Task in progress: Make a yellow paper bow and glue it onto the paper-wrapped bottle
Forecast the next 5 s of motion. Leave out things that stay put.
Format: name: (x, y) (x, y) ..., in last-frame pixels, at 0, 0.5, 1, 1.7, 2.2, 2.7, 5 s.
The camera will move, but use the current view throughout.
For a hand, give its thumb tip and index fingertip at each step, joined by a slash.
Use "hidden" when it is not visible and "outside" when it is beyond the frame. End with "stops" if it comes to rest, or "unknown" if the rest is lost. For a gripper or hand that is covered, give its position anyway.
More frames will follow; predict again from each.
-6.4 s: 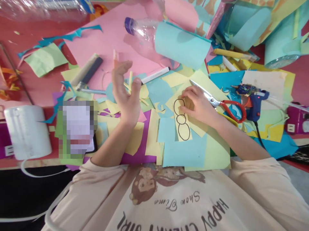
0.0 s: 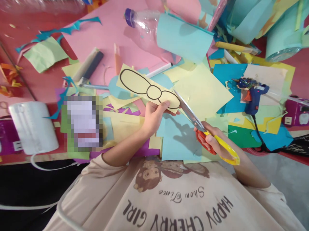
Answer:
yellow paper bow with black outline: (154, 92) (157, 94) (156, 93) (159, 91) (163, 94) (165, 93) (172, 99)
left hand: (170, 101)/(173, 110) (172, 103)/(174, 115) (171, 104)/(173, 114) (170, 100)/(170, 112) (173, 104)/(158, 116) (173, 103)/(162, 116) (174, 107)/(164, 113)

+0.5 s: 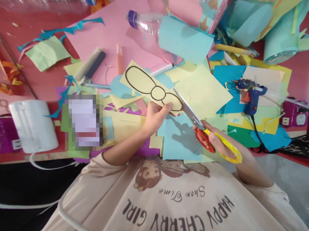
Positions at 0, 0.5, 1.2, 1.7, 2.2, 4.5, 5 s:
yellow paper bow with black outline: (158, 93) (157, 93) (160, 91) (164, 93) (166, 93) (173, 98) (172, 96)
left hand: (173, 102)/(174, 114) (172, 104)/(174, 114) (171, 100)/(171, 112) (174, 103)/(159, 115) (174, 103)/(163, 115) (175, 107)/(165, 112) (173, 102)/(158, 112)

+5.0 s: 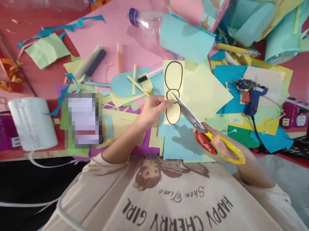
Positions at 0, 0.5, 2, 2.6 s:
left hand: (173, 101)/(158, 111) (176, 105)/(160, 113) (181, 101)/(176, 120) (175, 103)/(172, 115)

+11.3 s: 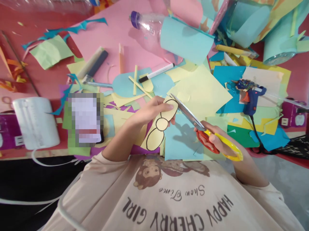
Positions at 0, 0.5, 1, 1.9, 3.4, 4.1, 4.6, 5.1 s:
yellow paper bow with black outline: (162, 124) (169, 108) (153, 104) hidden (153, 90) (156, 87) (158, 84) (160, 89)
scissors with red and yellow handles: hidden (199, 117) (191, 121) (193, 120) (200, 124) (201, 125) (199, 124) (197, 123)
left hand: (175, 104)/(172, 118) (182, 109)/(181, 101) (172, 98)/(169, 111) unknown

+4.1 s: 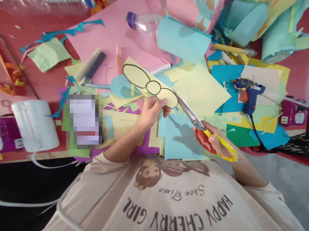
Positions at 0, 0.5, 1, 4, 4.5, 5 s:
yellow paper bow with black outline: (153, 87) (155, 85) (158, 89) (163, 91) (165, 92) (168, 94)
scissors with red and yellow handles: (199, 125) (197, 124) (195, 123) (198, 129) (195, 126) (191, 124)
left hand: (167, 99)/(166, 111) (170, 98)/(168, 109) (175, 101)/(171, 113) (165, 92)/(152, 106) (165, 93)/(155, 108) (171, 96)/(159, 112)

